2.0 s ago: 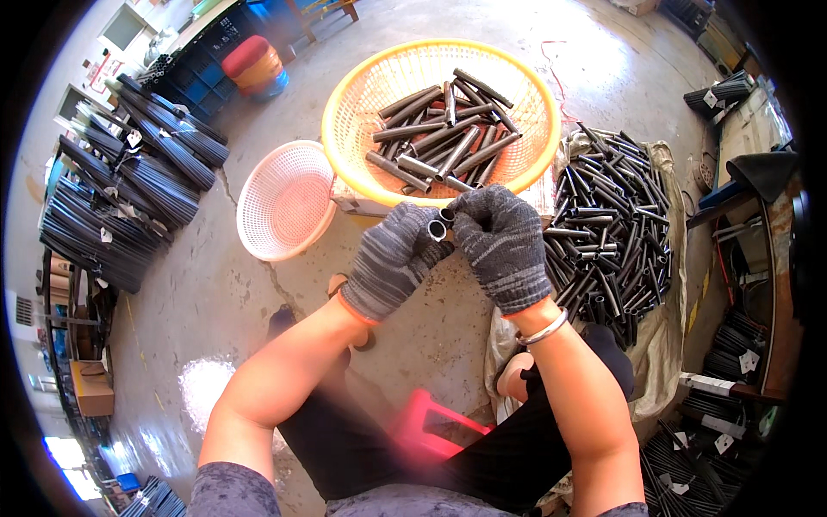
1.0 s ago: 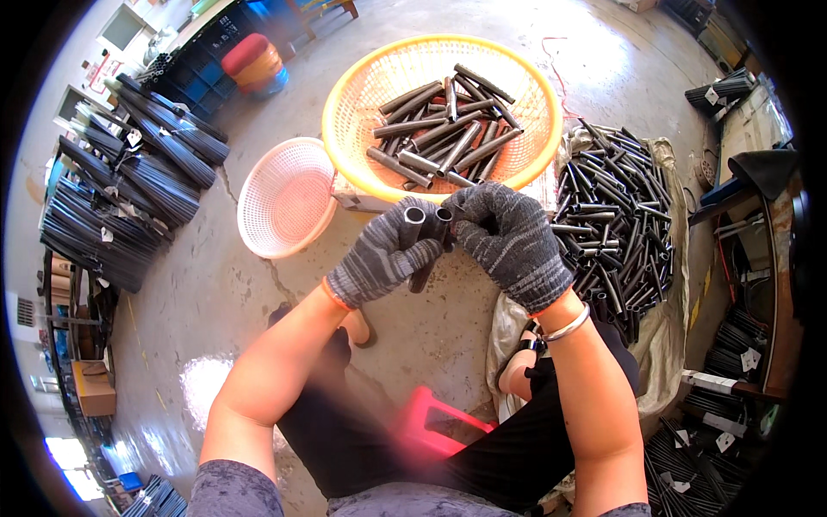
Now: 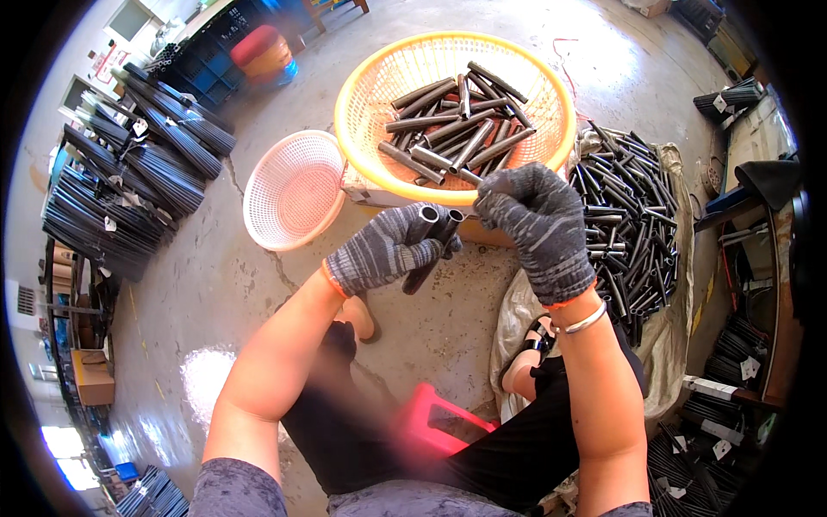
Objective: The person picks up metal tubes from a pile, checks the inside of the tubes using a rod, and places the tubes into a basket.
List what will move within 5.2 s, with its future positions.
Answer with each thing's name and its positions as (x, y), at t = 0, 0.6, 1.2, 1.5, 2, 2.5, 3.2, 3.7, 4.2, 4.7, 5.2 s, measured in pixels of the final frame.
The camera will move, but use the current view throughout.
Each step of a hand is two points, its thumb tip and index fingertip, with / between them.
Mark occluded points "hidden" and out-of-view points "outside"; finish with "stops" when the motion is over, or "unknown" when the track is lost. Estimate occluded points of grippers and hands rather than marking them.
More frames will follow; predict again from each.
pair of dark metal tubes: (430, 240) (430, 227) (405, 247) (407, 243) (433, 225) (445, 237) (428, 226) (421, 224) (421, 226) (413, 221) (419, 235)
small flat metal blade tool: (476, 217) (529, 166) (448, 217) hidden hidden hidden (518, 172) (527, 178) (426, 261) (467, 227) (447, 237)
strip of clear plastic film: hidden hidden hidden hidden hidden hidden (437, 240) (430, 240) (438, 242) (447, 245) (442, 260)
left hand: (442, 255)/(458, 227) (434, 257)/(447, 217) (447, 249)/(449, 220) (436, 241)/(442, 216) (451, 249)/(443, 221) (459, 251)/(455, 224) (429, 241)/(441, 215) (415, 229)/(426, 212) (421, 220)/(427, 205) (416, 233)/(423, 188) (418, 248)/(439, 201)
right hand: (492, 199)/(497, 193) (525, 176)/(530, 168) (462, 230)/(463, 221) (468, 223)/(473, 212) (464, 229)/(467, 220) (471, 223)/(475, 220) (527, 178)/(530, 170) (523, 189)/(526, 177) (428, 267)/(432, 261) (478, 226)/(478, 215) (461, 247)/(458, 238)

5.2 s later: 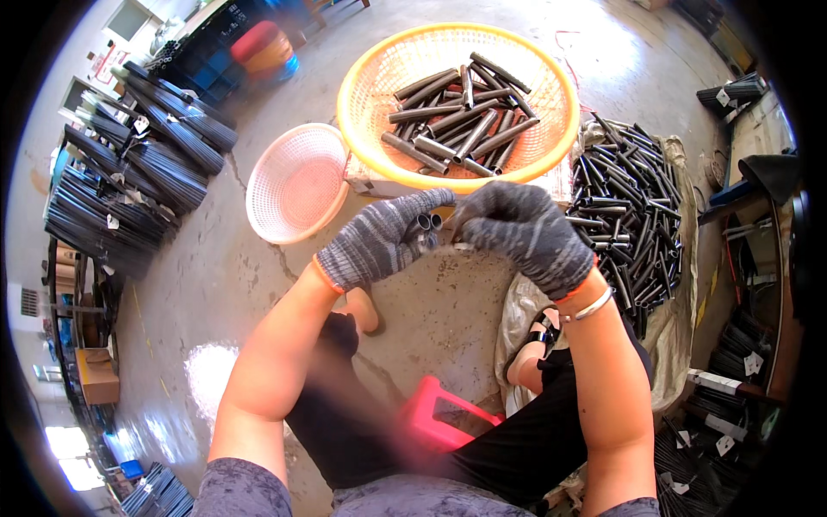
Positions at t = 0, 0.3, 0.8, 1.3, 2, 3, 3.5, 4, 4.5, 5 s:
pair of dark metal tubes: (424, 224) (388, 216) (388, 214) hidden hidden (369, 248) (369, 242) (460, 297) (441, 216) (420, 136)
small flat metal blade tool: (452, 225) (456, 238) (451, 226) (535, 166) hidden (496, 202) hidden hidden hidden (619, 146)
strip of clear plastic film: (447, 248) (440, 241) (441, 223) hidden hidden (443, 219) (431, 205) (486, 230) hidden hidden
left hand: (423, 237)/(444, 189) (418, 209)/(428, 193) (425, 208)/(436, 184) (419, 225)/(412, 210) (430, 245)/(426, 220) (403, 249)/(411, 227) (399, 235)/(407, 208) (463, 320)/(467, 309) (463, 345)/(466, 337) (448, 185)/(462, 159)
right hand: (467, 234)/(464, 226) (459, 247)/(455, 242) (466, 220)/(466, 235) (533, 167)/(528, 162) (439, 244)/(442, 239) (496, 211)/(496, 190) (501, 205)/(500, 203) (510, 180)/(506, 180) (604, 150)/(603, 151) (617, 144)/(618, 141)

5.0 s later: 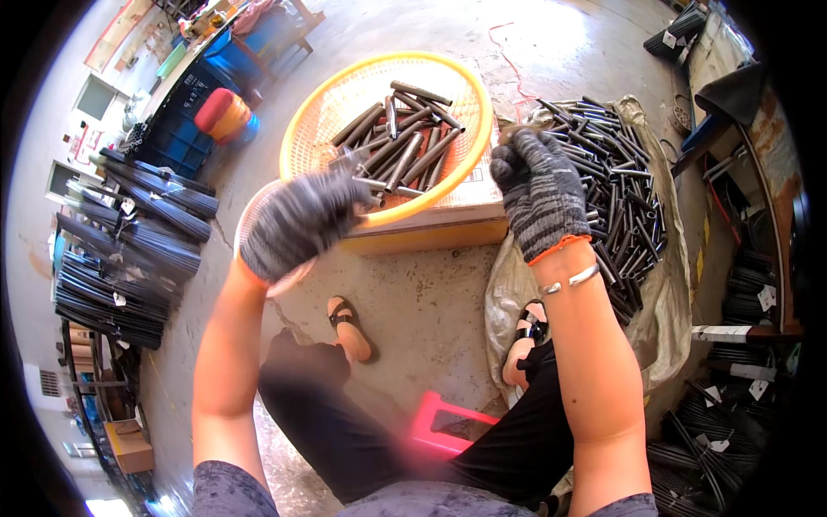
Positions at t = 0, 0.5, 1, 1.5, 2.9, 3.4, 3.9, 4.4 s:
pair of dark metal tubes: (351, 178) (373, 121) stops
small flat metal blade tool: (514, 132) (414, 198) (383, 234) (404, 241) hidden hidden hidden hidden
left hand: (355, 224)/(359, 199) (405, 229)/(397, 174) (380, 267)/(378, 248) (362, 259)/(358, 250) (371, 266)/(380, 262) (359, 248)/(362, 241) (369, 232)/(366, 203) (354, 241)/(348, 210)
right hand: (510, 131)/(513, 127) (418, 209)/(413, 193) (392, 235)/(385, 230) (422, 266)/(407, 239) (442, 171)/(434, 169) (444, 188)/(434, 182) (481, 119)/(466, 119) (609, 292)/(610, 294)

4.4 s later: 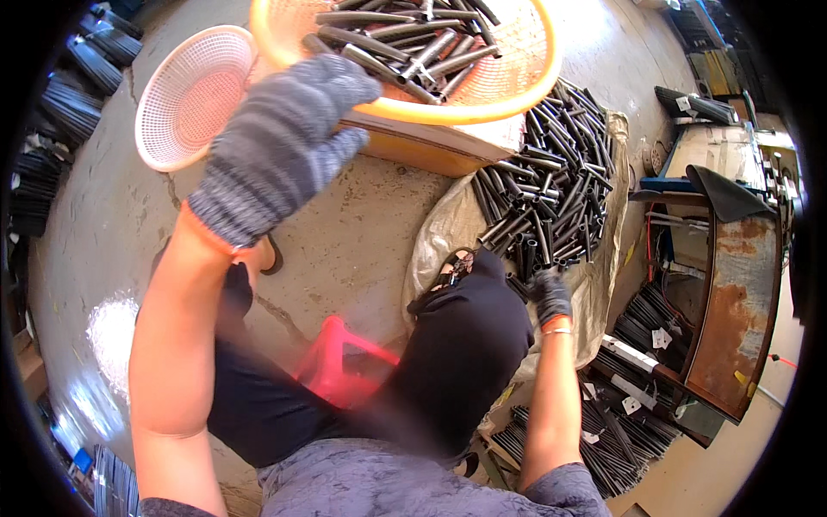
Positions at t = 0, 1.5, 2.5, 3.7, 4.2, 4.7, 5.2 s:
pair of dark metal tubes: hidden (514, 268) (310, 100) (367, 84) (380, 104) (390, 112) (376, 109)
left hand: (359, 129)/(377, 81) (354, 145)/(385, 103) (359, 81)/(371, 61) (397, 121)/(400, 68) (404, 143)/(390, 92) (395, 134)/(393, 100) (396, 142)/(395, 94)
right hand: (548, 274)/(548, 276) (522, 259)/(523, 258) (381, 178)/(374, 160) (433, 96)/(436, 74) (434, 103)/(437, 76) (427, 108)/(425, 88) (430, 104)/(432, 89)

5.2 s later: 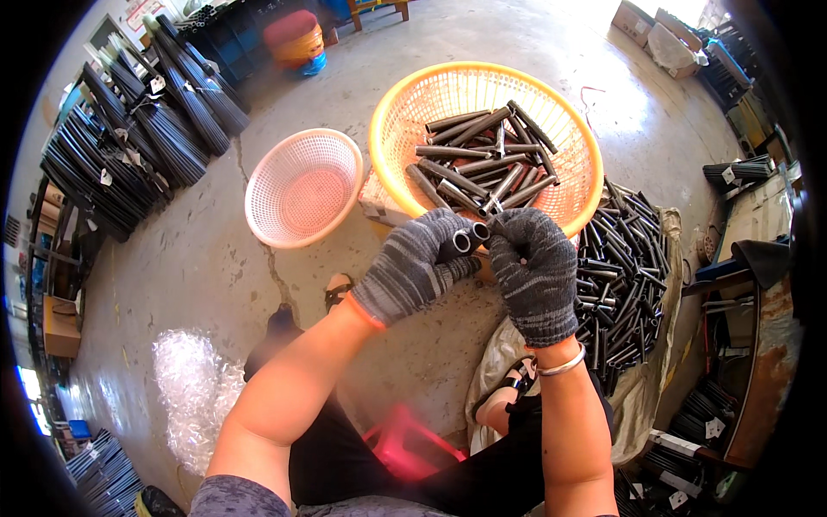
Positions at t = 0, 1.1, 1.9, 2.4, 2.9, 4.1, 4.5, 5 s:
pair of dark metal tubes: (464, 242) (448, 252) (450, 243) (454, 250) (455, 260) (427, 277) (438, 264) (435, 284)
small flat metal blade tool: (491, 224) (596, 208) (469, 251) (470, 259) hidden (518, 227) (503, 239) (485, 254)
left hand: (476, 266)/(477, 232) (466, 282)/(480, 251) (453, 267)/(454, 203) (453, 283)/(461, 206) (461, 289)/(465, 212) (450, 285)/(462, 260) (450, 279)/(472, 239) (461, 295)/(480, 258)
right hand: (499, 240)/(501, 230) (594, 207)/(603, 205) (476, 264)/(479, 250) (480, 263)/(479, 251) (477, 263)/(476, 255) (531, 232)/(534, 227) (476, 282)/(477, 274) (499, 249)/(504, 239)

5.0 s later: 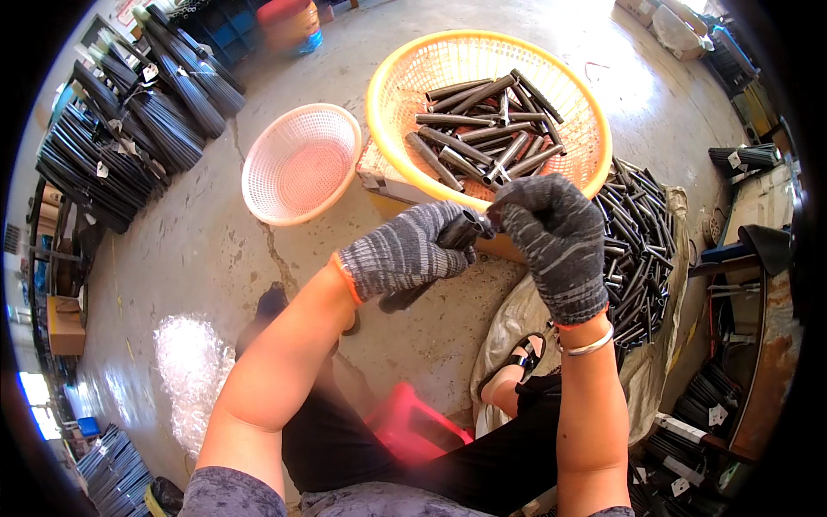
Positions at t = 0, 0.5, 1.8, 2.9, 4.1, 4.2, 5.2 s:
pair of dark metal tubes: (439, 255) (441, 247) (449, 232) (438, 280) (445, 257) (445, 258) (440, 272)
small flat metal blade tool: (492, 220) hidden hidden (552, 193) (501, 242) (499, 244) (556, 195)
left hand: (466, 266)/(486, 227) (467, 252)/(477, 224) (463, 252)/(477, 226) (467, 285)/(490, 248) (461, 265)/(476, 234) (461, 266)/(476, 235) (469, 267)/(486, 248)
right hand: (507, 215)/(513, 204) (514, 225)/(517, 216) (503, 229)/(505, 225) (558, 190)/(563, 190) (507, 247)/(506, 232) (506, 247)/(507, 233) (564, 204)/(572, 195)

